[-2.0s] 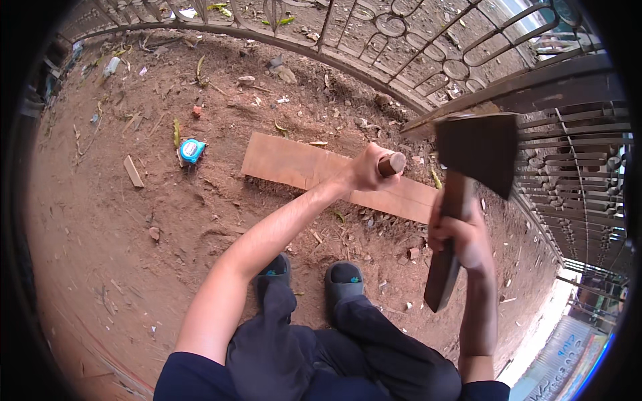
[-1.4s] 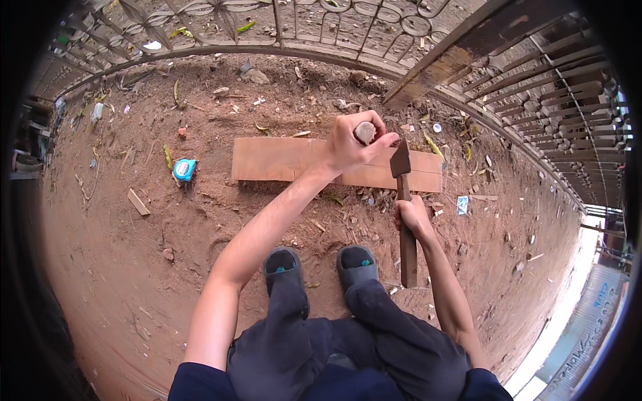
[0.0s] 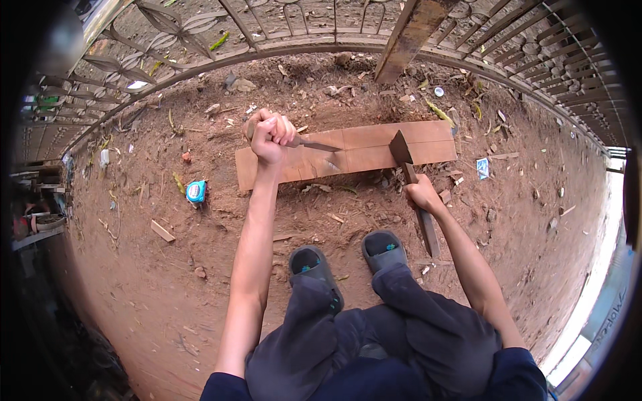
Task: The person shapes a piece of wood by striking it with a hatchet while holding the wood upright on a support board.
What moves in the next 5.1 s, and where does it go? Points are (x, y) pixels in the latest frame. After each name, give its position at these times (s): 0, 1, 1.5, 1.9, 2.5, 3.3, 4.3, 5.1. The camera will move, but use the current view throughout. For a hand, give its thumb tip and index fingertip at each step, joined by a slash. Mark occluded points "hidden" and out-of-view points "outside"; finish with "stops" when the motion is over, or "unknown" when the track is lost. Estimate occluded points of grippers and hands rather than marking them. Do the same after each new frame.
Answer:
wood-handled chisel: (288, 139) (275, 141) (269, 142) (318, 128) (340, 124) (340, 124) (345, 127) (328, 132)

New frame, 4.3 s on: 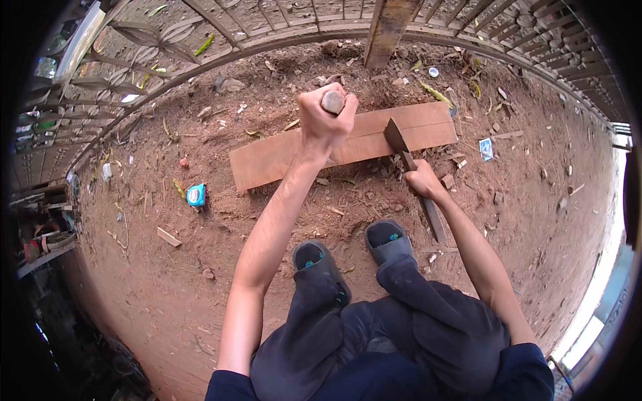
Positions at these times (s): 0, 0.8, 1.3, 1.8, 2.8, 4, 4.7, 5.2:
hatchet with wooden handle: (410, 164) (410, 163) (412, 163) (413, 163) (408, 86) (358, 132) (374, 132) (378, 141)
wood-handled chisel: (330, 118) (312, 126) (311, 130) (311, 127) (306, 137) (315, 128) (318, 132) (321, 133)
left hand: (350, 94)/(342, 111) (330, 101)/(324, 115) (335, 105)/(331, 121) (335, 105)/(328, 123) (337, 110)/(323, 129) (345, 109)/(336, 118) (347, 119)/(336, 119) (350, 119)/(341, 119)
right hand: (408, 176)/(407, 178) (408, 175)/(408, 177) (409, 175)/(409, 177) (409, 175)/(411, 178) (422, 132)/(416, 120) (375, 175)/(377, 172) (382, 179)/(381, 169) (385, 179)/(387, 163)

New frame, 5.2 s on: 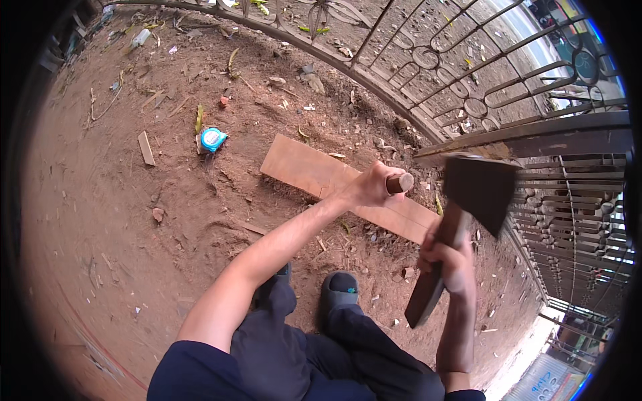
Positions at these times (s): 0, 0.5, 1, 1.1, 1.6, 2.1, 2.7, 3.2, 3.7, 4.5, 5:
hatchet with wooden handle: (451, 229) (590, 262) (452, 230) (432, 235) (391, 230) (388, 233) stops
wood-handled chisel: (380, 186) (380, 186) (378, 188) (378, 188) (383, 186) (322, 160) (345, 162) (349, 161) (355, 164) (359, 171) (365, 175)
left hand: (402, 191)/(396, 187) (402, 191)/(396, 188) (356, 172)/(369, 139) (310, 115)/(309, 95) (416, 194)/(403, 191) (328, 135)/(318, 149) (363, 145)/(349, 154) (371, 149)/(357, 157) (379, 153)/(365, 162) (383, 164)/(368, 173) (390, 169)/(375, 176)
right hand: (443, 250)/(445, 242) (541, 269)/(544, 251) (433, 245)/(434, 238) (420, 244)/(421, 240) (387, 238)/(386, 237) (385, 239)/(386, 236) stops

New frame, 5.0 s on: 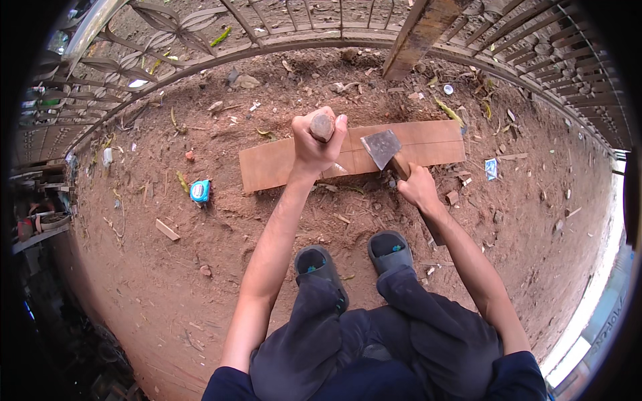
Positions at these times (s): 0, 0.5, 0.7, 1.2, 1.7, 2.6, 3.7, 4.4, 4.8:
hatchet with wooden handle: (403, 170) (404, 171) (404, 171) (403, 172) (404, 172) (414, 157) hidden (385, 105) (566, 91)
wood-handled chisel: (322, 139) (322, 143) (336, 144) (320, 134) (327, 137) (320, 139) (321, 140) (321, 142) (320, 147)
left hand: (340, 117)/(329, 136) (343, 122)/(330, 140) (359, 123)/(344, 140) (337, 112)/(327, 128) (350, 118)/(337, 136) (341, 119)/(326, 137) (342, 125)/(331, 136) (347, 127)/(333, 143) (349, 125)/(334, 139)
right hand: (404, 182)/(408, 174) (404, 182)/(409, 174) (403, 182)/(408, 173) (404, 183)/(409, 174) (404, 182)/(408, 173) (411, 173)/(414, 173) (566, 126)/(494, 41) (403, 150)/(405, 137) (471, 195)/(477, 134)

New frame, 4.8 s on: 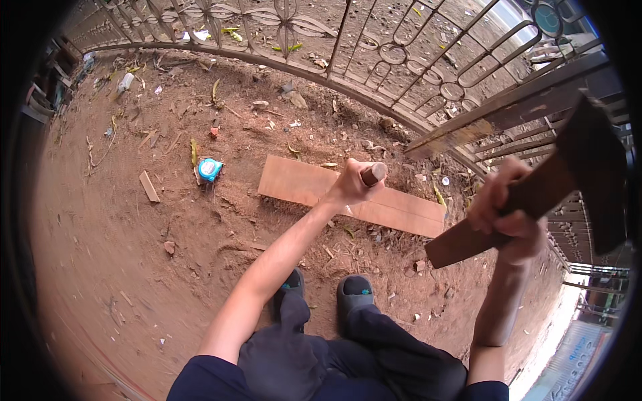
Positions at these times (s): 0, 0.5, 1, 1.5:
hatchet with wooden handle: (542, 190) (590, 207) (435, 203) (393, 234)
right hand: (499, 222)/(503, 201) (570, 220)/(569, 193) (427, 233)/(425, 227) (391, 244)/(393, 243)

